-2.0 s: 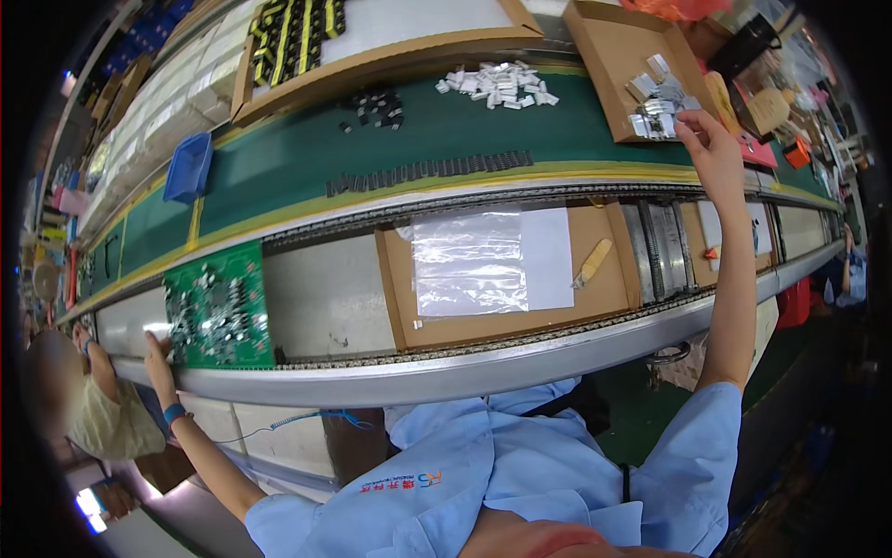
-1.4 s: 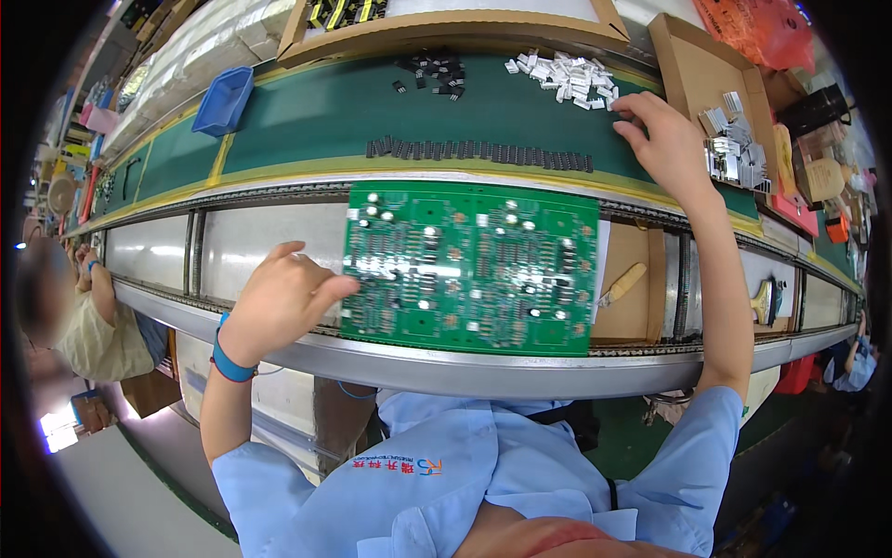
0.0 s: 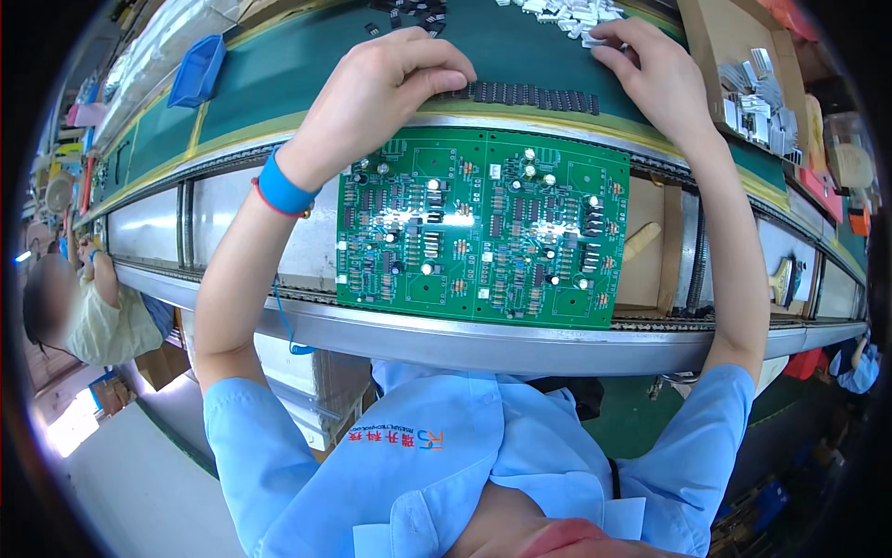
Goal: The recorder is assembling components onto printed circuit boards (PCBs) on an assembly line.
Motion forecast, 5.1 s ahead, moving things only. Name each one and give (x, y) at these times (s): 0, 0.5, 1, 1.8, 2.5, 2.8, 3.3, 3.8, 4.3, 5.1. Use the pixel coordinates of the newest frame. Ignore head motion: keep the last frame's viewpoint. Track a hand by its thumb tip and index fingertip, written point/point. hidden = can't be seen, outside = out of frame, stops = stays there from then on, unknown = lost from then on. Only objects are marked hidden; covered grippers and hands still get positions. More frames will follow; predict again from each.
white plastic connector: (591, 40) (633, 155) (625, 201) stops
white plastic connector: hidden hidden hidden hidden (459, 55) (409, 298) (450, 292) (464, 260) stops
white plastic connector: hidden hidden hidden hidden hidden hidden hidden hidden (639, 278) (618, 278)
left hand: (451, 72)/(458, 66) (432, 131)/(462, 114) (442, 195)/(497, 134) (490, 62)/(500, 48) (490, 61)/(482, 36) (412, 314)/(405, 267) (441, 312)/(457, 282) (449, 273)/(459, 250) (413, 31)/(401, 28) (391, 28)/(382, 27)
right hand: (608, 51)/(604, 33) (633, 167)/(634, 157) (626, 209)/(631, 194) (629, 43)/(639, 36) (642, 39)/(646, 32) (631, 45)/(634, 38) (639, 64)/(645, 59) (656, 177)/(654, 167) (646, 290)/(648, 273) (626, 287)/(624, 263)

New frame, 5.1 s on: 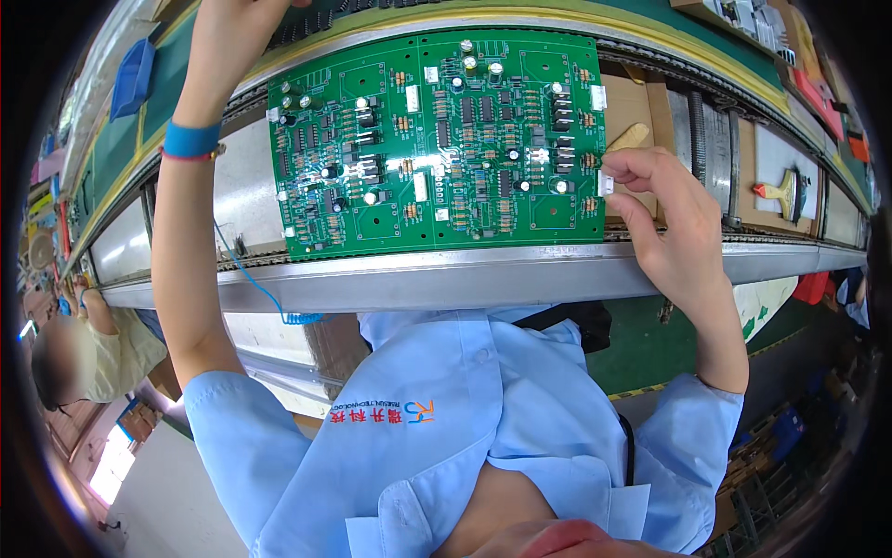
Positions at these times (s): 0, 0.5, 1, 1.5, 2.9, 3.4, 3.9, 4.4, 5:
small black component: hidden hidden hidden hidden hidden hidden hidden (257, 37) (301, 106)
finned aluminium heatsink: hidden hidden hidden outside (484, 36) (476, 36) (488, 29) (467, 34) (467, 34)
left hand: outside (365, 42)/(365, 33) (423, 98)/(423, 82) (451, 86)/(448, 73) outside outside outside (251, 43)/(258, 29) (292, 106)/(285, 98)
right hand: (616, 196)/(609, 165) outside unknown

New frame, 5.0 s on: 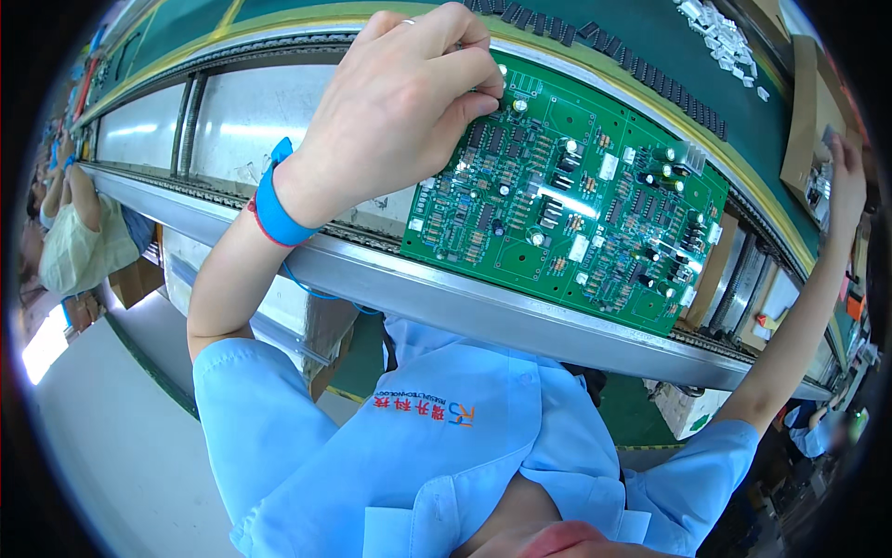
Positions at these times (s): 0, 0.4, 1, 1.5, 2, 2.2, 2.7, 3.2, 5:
small black component: (499, 100) (491, 102) (473, 107) hidden hidden hidden hidden hidden hidden
finned aluminium heatsink: hidden hidden (634, 49) (540, 74) (527, 78) (528, 77) (533, 77) hidden (529, 68)
left hand: (482, 92)/(491, 83) (471, 110)/(481, 96) (470, 65)/(459, 54) (442, 60)/(427, 50) (451, 61)/(442, 44) (463, 61)/(456, 43) (452, 69)/(452, 45) (438, 79)/(442, 54) unknown

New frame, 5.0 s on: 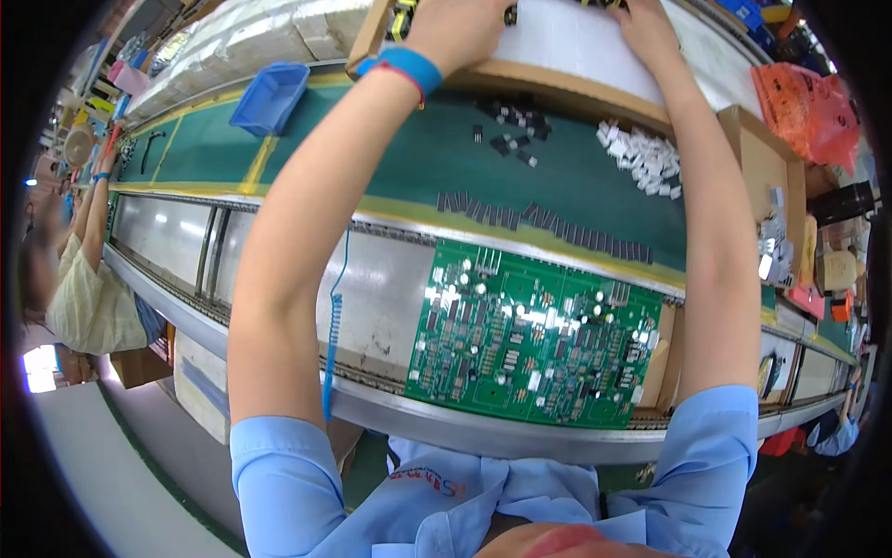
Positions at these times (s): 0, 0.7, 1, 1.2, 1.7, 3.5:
black and yellow transformer: (613, 4) (653, 310) (636, 312) stops
black and yellow transformer: (507, 14) (525, 150) (530, 256) (526, 274) stops
left hand: (495, 15)/(502, 3) (480, 66)/(484, 30) (501, 266)/(534, 227) (503, 280)/(533, 249) (507, 289)/(533, 264) (517, 255)/(539, 235)
right hand: (621, 5)/outside (662, 319)/(656, 285) (654, 324)/(642, 293) (655, 324)/(640, 291) (659, 322)/(643, 291) (655, 313)/(642, 293)

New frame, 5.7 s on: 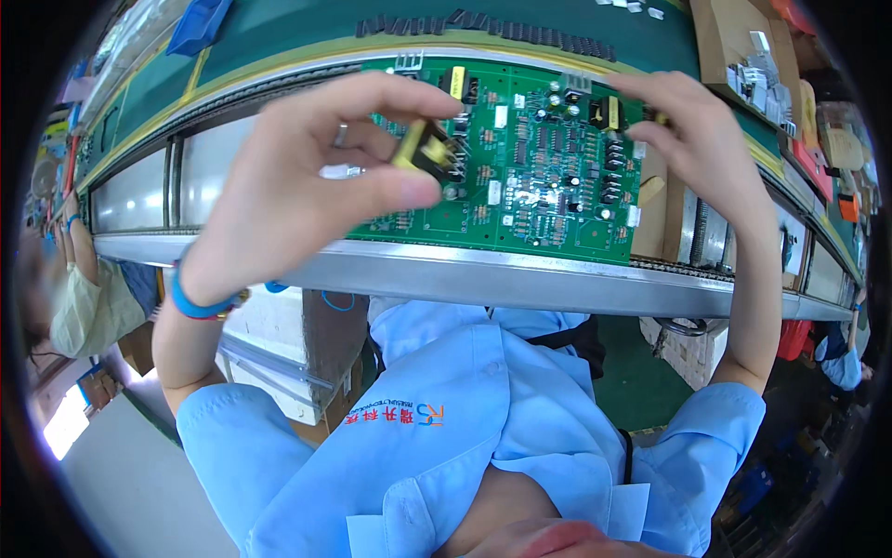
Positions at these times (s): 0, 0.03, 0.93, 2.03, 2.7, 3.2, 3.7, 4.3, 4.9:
green circuit board: (505, 156) (505, 156) (505, 156) (505, 156) (505, 156) (505, 156) (505, 156) (542, 160) (629, 183)
black and yellow transformer: (428, 152) (437, 163) (448, 220) (455, 214) (456, 215) (610, 233) stops
black and yellow transformer: (658, 119) (663, 113) (641, 234) (622, 246) (606, 240) (606, 233) (701, 249) stops
left hand: (423, 181)/(439, 91) (420, 203)/(445, 115) (432, 246)/(456, 202) (433, 241)/(456, 197) (434, 240)/(458, 199) (376, 193)/(387, 138) unknown
right hand: (641, 128)/(625, 92) (649, 128)/(635, 91) (632, 260)/(628, 211) (614, 272)/(609, 226) (598, 256)/(600, 233) (611, 249)/(609, 225) (698, 104)/(697, 70) (632, 70)/(630, 47) (639, 67)/(641, 56)

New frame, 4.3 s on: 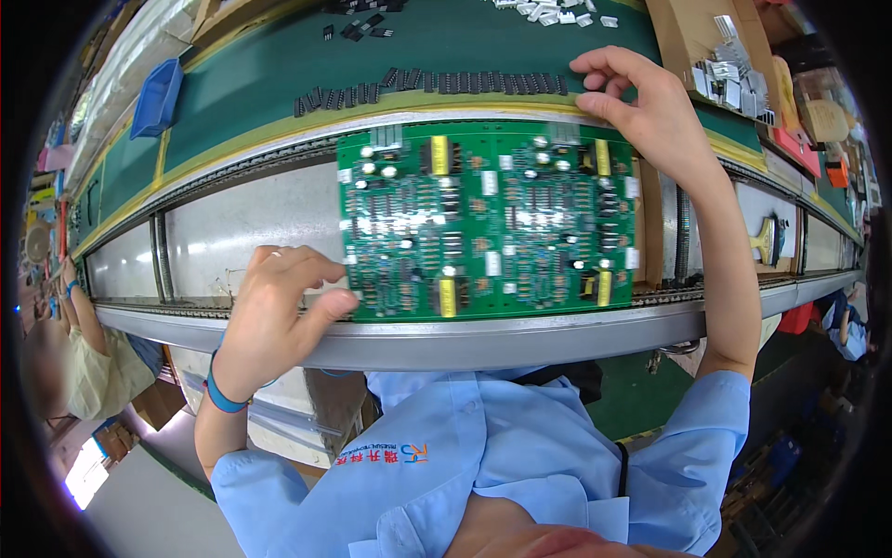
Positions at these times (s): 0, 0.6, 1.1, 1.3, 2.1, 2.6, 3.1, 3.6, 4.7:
green circuit board: (496, 220) (593, 223) (596, 226) (606, 225) (583, 241) stops
black IC chip: hidden (592, 88) (598, 95) (663, 196) (652, 291) (653, 290) (654, 289) (655, 288) hidden
left hand: (352, 297)/(335, 278) (459, 308)/(445, 272) (454, 309)/(456, 272) (462, 307)/(471, 265) (425, 287)/(445, 243) (421, 284)/(441, 240) (421, 285)/(440, 239) (420, 286)/(440, 242) (418, 293)/(445, 251)
right hand: (586, 96)/(581, 69) (593, 91)/(595, 77) (610, 104)/(621, 104) (665, 203)/(674, 200) (653, 298)/(660, 302) (659, 296)/(665, 295) (662, 295)/(667, 293) (662, 293)/(669, 291) (665, 280)/(680, 280)

